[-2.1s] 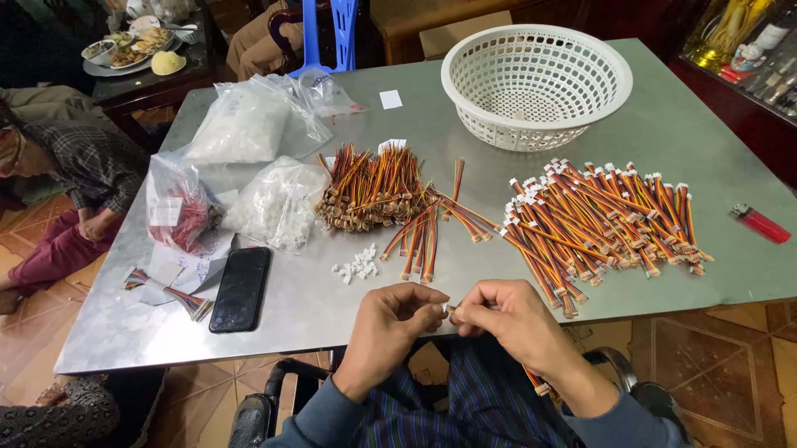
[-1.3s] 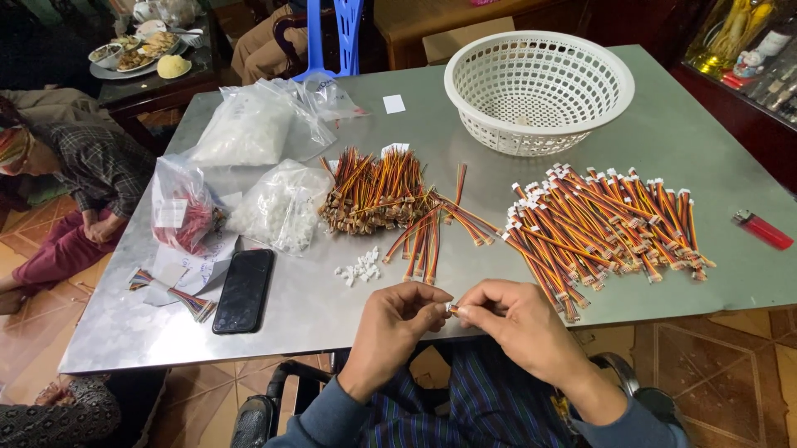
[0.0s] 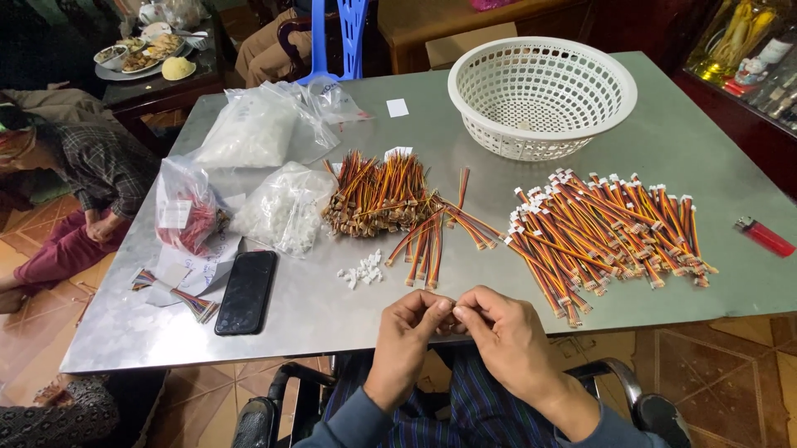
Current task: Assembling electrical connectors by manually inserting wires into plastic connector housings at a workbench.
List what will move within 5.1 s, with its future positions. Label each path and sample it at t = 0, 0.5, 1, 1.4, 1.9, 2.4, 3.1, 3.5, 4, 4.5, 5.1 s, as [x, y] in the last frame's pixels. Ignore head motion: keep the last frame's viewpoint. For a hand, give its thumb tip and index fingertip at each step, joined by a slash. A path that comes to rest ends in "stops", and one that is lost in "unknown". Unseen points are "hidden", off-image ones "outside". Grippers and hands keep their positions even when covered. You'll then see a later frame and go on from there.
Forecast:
red, yellow and black cable: [456, 316] [455, 315] [496, 357] [539, 282] [536, 275] stops
red, yellow and black cable: [436, 253] [436, 253] [436, 253] [436, 253] [437, 239] [433, 261] [458, 304] [458, 329] [464, 396] [477, 364] [499, 344]
small white connector housing: [451, 310] [449, 307] [450, 304] [510, 239] stops
left hand: [449, 302]/[455, 314] [441, 298]/[443, 320] [443, 297]/[442, 319] [406, 257]/[389, 251] [362, 221]/[368, 226] [426, 298]/[427, 301] [444, 351]/[439, 362] [443, 376]/[434, 381] [453, 327]/[446, 331] [441, 310]/[439, 323] [389, 278]/[386, 278]
right hand: [455, 312]/[454, 319] [456, 307]/[455, 323] [450, 312]/[457, 329] [519, 239]/[524, 229] [413, 293]/[408, 252] [415, 293]/[418, 297] [457, 291]/[459, 293] [458, 301]/[459, 304] [440, 340]/[455, 356] [443, 325]/[438, 329] [460, 308]/[463, 321]

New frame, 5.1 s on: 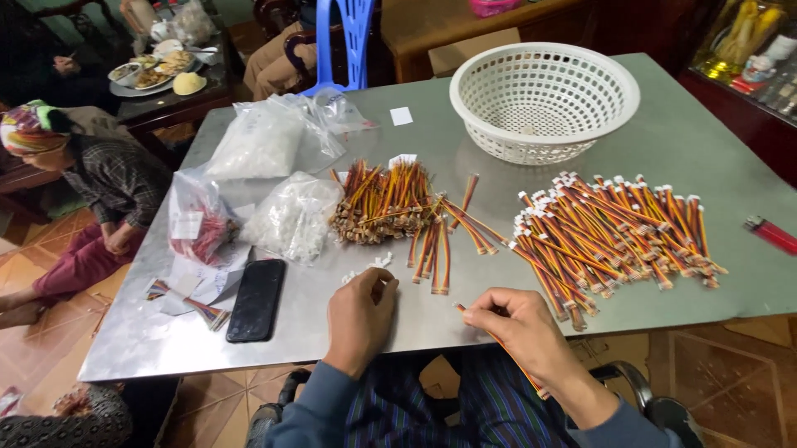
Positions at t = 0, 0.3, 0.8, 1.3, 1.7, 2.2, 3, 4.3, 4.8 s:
red, yellow and black cable: [503, 348] [503, 345] [459, 316] [459, 315] [510, 361] [501, 355] [457, 320] [491, 354] [452, 319]
small white connector housing: hidden [429, 300] [447, 310] [448, 311] [450, 315] [447, 315] stops
left hand: [394, 285]/[390, 285] [432, 302]/[431, 299] [442, 304]/[454, 303] [443, 307]/[453, 307] [445, 309]/[455, 306] [443, 312]/[452, 308] [435, 307]/[447, 317] [442, 301]/[442, 319] [441, 301]/[440, 318]
right hand: [464, 313]/[467, 326] [465, 312]/[465, 324] [464, 318]/[461, 329] [461, 318]/[460, 329] [462, 320]/[467, 335] [455, 319]/[456, 333] [454, 315]/[457, 331] [452, 314]/[450, 323] [451, 319]/[455, 332]

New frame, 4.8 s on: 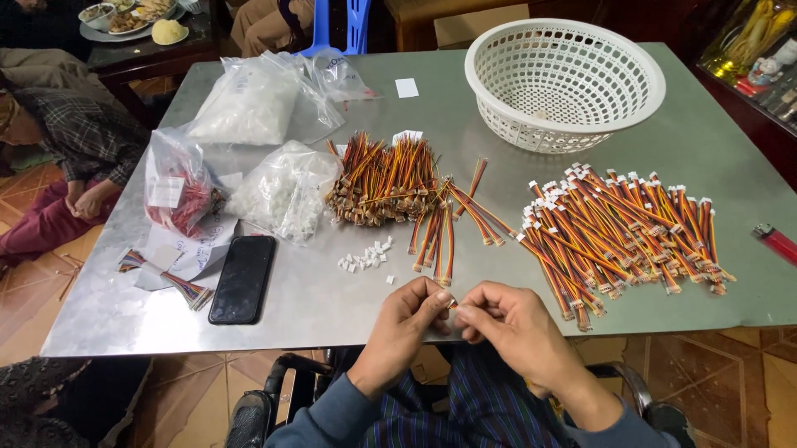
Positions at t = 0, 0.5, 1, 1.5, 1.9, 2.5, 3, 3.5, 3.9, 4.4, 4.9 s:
red, yellow and black cable: [458, 312] [508, 358] [504, 353] [508, 354] [549, 275] stops
red, yellow and black cable: [483, 210] [483, 210] [483, 210] [483, 210] [483, 210] [475, 242] [468, 275] [469, 300] [474, 323] [470, 389] [492, 390]
small white connector housing: [452, 302] [454, 305] [454, 302] [462, 294] [487, 271] [522, 237] stops
left hand: [447, 291]/[444, 309] [449, 292]/[446, 311] [440, 283]/[454, 312] [445, 296]/[462, 297] [451, 298]/[464, 301] [472, 294]/[475, 312] [468, 314]/[457, 336] [466, 352]/[453, 364] [470, 379]/[454, 391] [454, 317]/[452, 321] [463, 327]/[451, 333]
right hand: [457, 312]/[459, 325] [459, 315]/[464, 328] [459, 313]/[458, 320] [466, 306]/[470, 316] [499, 218]/[510, 220] [485, 265]/[477, 257] [454, 311]/[453, 314] [462, 305]/[465, 305] [474, 291]/[475, 293] [444, 327]/[445, 340] [448, 335]/[469, 352]

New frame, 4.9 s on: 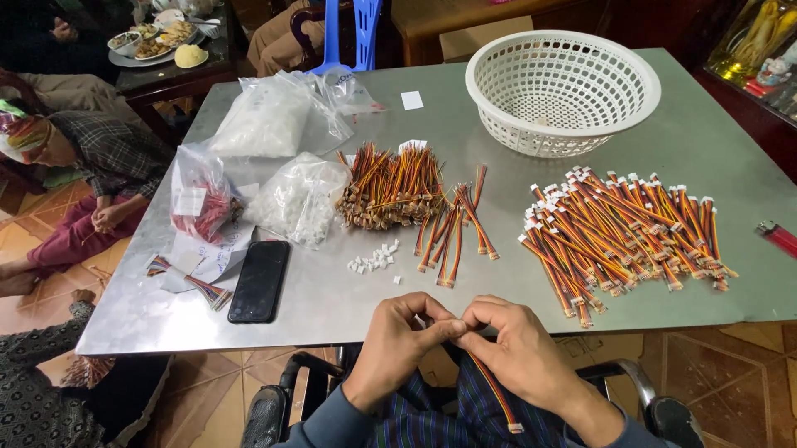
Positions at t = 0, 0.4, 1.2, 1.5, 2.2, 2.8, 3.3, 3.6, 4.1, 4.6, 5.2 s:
red, yellow and black cable: [493, 381] [491, 367] [514, 350] [515, 350] [516, 354] [466, 312] [520, 359] [520, 357] [516, 357] [462, 315] [458, 312]
small white connector housing: [397, 280] [397, 280] [443, 303] [452, 300] [453, 307] stops
left hand: [465, 323]/[454, 329] [449, 304]/[446, 319] [443, 303]/[440, 301] [449, 300]/[456, 296] [450, 304]/[457, 300] [456, 309]/[460, 303] [451, 307]/[461, 301] [451, 307]/[458, 302] [448, 305]/[457, 300] [447, 306]/[459, 304] [455, 300]/[457, 316]
right hand: [451, 331]/[472, 347] [446, 317]/[449, 330] [467, 307]/[467, 320] [467, 312]/[464, 320] [467, 313]/[468, 326] [469, 311]/[474, 326] [461, 314]/[466, 325] [464, 310]/[468, 327] [460, 317]/[468, 330] [461, 317]/[459, 327] [459, 314]/[454, 324]

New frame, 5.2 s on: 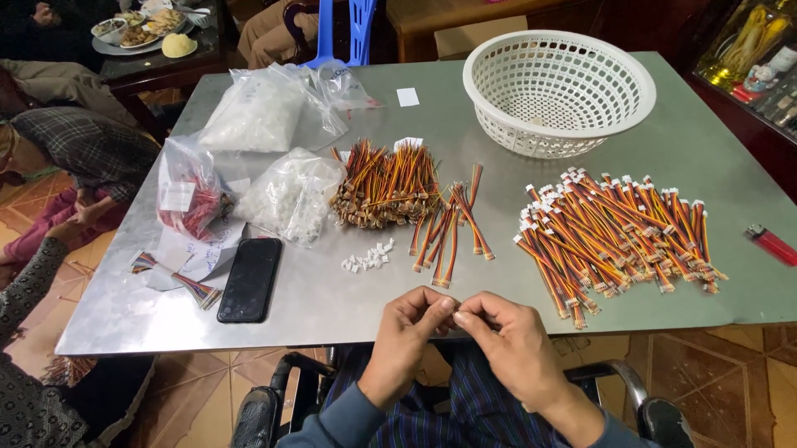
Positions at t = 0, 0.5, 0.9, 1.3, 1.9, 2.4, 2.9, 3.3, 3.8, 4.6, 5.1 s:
red, yellow and black cable: [457, 314] [498, 353] [497, 359] [501, 361] [499, 370] [496, 371] [526, 362] [528, 362] [527, 361] [545, 276] [545, 276]
red, yellow and black cable: [452, 249] [452, 249] [452, 249] [452, 249] [452, 249] [452, 249] [452, 249] [452, 249] [467, 219] [483, 257] [482, 278]
small white connector housing: [453, 310] [450, 309] [451, 307] [456, 305] [459, 306] [455, 311] [486, 292] [491, 290] [488, 292] [518, 240] [518, 240]
left hand: [452, 300]/[453, 317] [448, 297]/[449, 316] [447, 297]/[447, 315] [440, 294]/[461, 310] [448, 304]/[462, 312] [451, 301]/[451, 316] [462, 290]/[447, 281] [495, 264]/[506, 240] [447, 258]/[457, 262] [456, 308]/[445, 287] [452, 325]/[442, 292]
right hand: [455, 315]/[450, 325] [457, 308]/[452, 321] [453, 317]/[455, 329] [458, 316]/[459, 324] [460, 316]/[466, 330] [454, 320]/[458, 334] [487, 305]/[488, 315] [493, 301]/[494, 315] [489, 304]/[494, 316] [449, 303]/[451, 307] [442, 321]/[445, 325]

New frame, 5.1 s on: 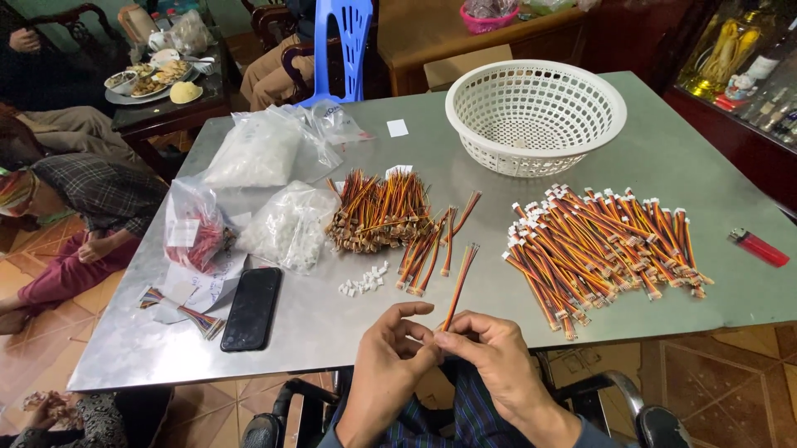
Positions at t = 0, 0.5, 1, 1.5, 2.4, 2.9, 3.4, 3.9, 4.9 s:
red, yellow and black cable: [458, 292] [459, 337] [441, 411] [426, 334] [484, 342] [436, 327] [433, 331] [433, 332] [443, 337]
left hand: [443, 341]/[433, 309] [444, 387]/[441, 352] [440, 344]/[435, 352] [432, 324]/[424, 350] [377, 288]/[371, 293] [437, 324]/[437, 319] [427, 318]/[439, 317] [431, 321]/[441, 325] [436, 330]/[445, 326]
right hand: [436, 338]/[439, 342] [460, 314]/[460, 313] [429, 362]/[438, 374] [435, 341]/[430, 346] [462, 321]/[462, 331] [451, 329]/[448, 339] stops

